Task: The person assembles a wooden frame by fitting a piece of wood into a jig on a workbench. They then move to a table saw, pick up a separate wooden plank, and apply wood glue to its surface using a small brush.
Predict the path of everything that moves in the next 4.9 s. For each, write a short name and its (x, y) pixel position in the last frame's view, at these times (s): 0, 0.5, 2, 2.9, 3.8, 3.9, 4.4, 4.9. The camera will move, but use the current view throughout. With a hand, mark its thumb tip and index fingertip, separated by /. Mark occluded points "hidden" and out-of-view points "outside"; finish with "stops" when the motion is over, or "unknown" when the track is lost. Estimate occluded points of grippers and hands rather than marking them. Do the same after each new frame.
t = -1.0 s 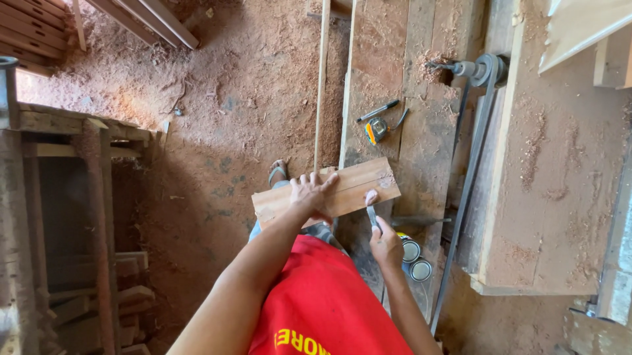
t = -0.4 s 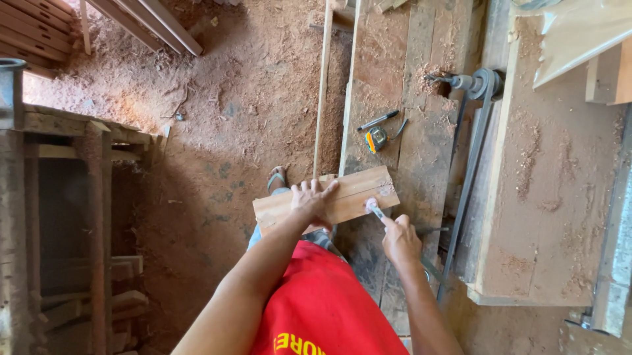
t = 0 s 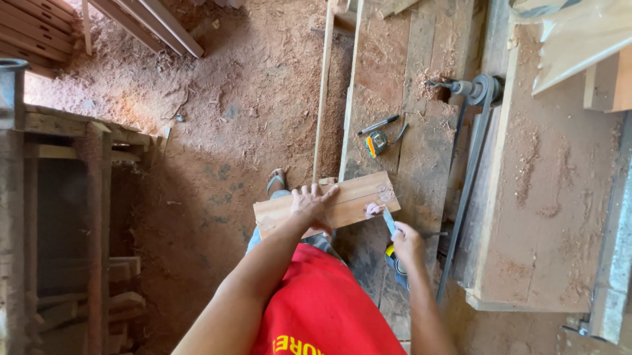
narrow metal putty knife: (390, 222) (386, 227) (383, 228) (385, 222) (374, 220) (373, 222) (384, 243) (376, 213)
right hand: (398, 234)/(394, 224) (394, 242)/(390, 230) (389, 243)/(387, 229) (394, 239)/(389, 229) (369, 236)/(373, 223) (368, 239)/(372, 226) (382, 260)/(386, 246) (377, 220)/(373, 224)

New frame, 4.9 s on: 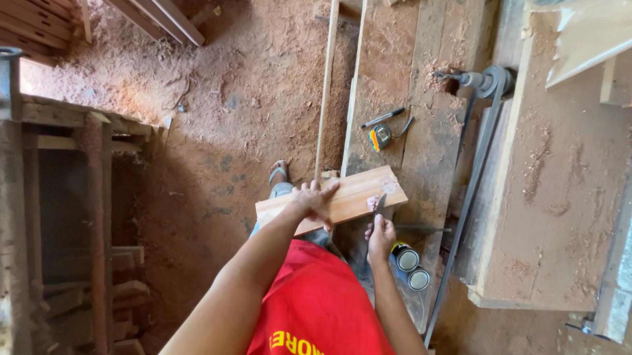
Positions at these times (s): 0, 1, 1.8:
short wooden plank: (332, 201) (346, 181) (351, 175)
narrow metal putty knife: (379, 209) (394, 232) (384, 214)
left hand: (332, 232)/(338, 184) (336, 209)/(359, 160) (304, 177)/(281, 148)
right hand: (380, 216)/(376, 220) (391, 252)/(394, 240) (388, 234)/(387, 221)

